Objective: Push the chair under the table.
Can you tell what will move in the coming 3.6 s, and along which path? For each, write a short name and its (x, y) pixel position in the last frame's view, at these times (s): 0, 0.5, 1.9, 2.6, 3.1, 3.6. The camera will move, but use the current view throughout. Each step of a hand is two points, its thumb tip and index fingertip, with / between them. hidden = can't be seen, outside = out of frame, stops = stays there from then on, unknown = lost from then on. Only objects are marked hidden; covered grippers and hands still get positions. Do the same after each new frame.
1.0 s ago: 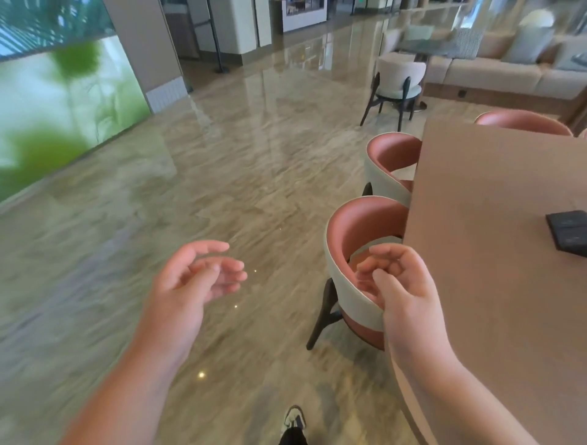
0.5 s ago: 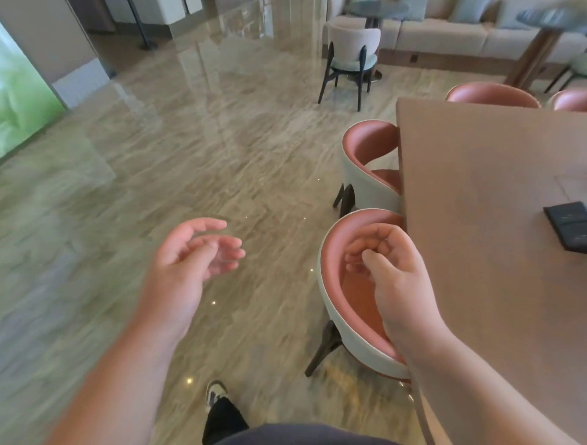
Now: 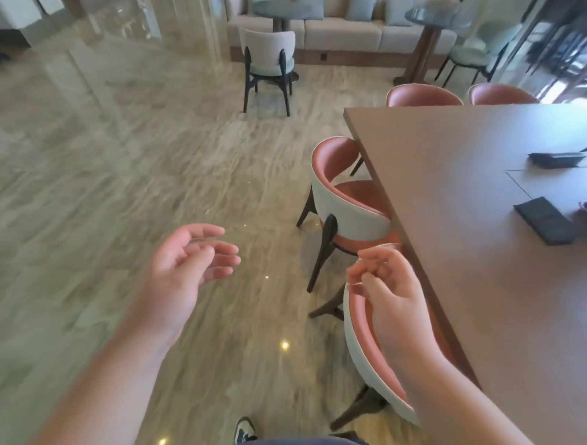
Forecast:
coral and white curved-back chair: (376, 349) (376, 349) (369, 341) (357, 355) (349, 336) (350, 335)
left hand: (209, 249)/(220, 235) (299, 155)/(314, 149) (399, 250)/(387, 241) (391, 260)/(388, 253) (382, 245)/(380, 240) (388, 244)/(383, 239)
right hand: (365, 272)/(358, 257) (399, 220)/(397, 200) (449, 393)/(460, 436) (445, 413)/(456, 428) (433, 385)/(440, 396) (435, 382)/(442, 398)

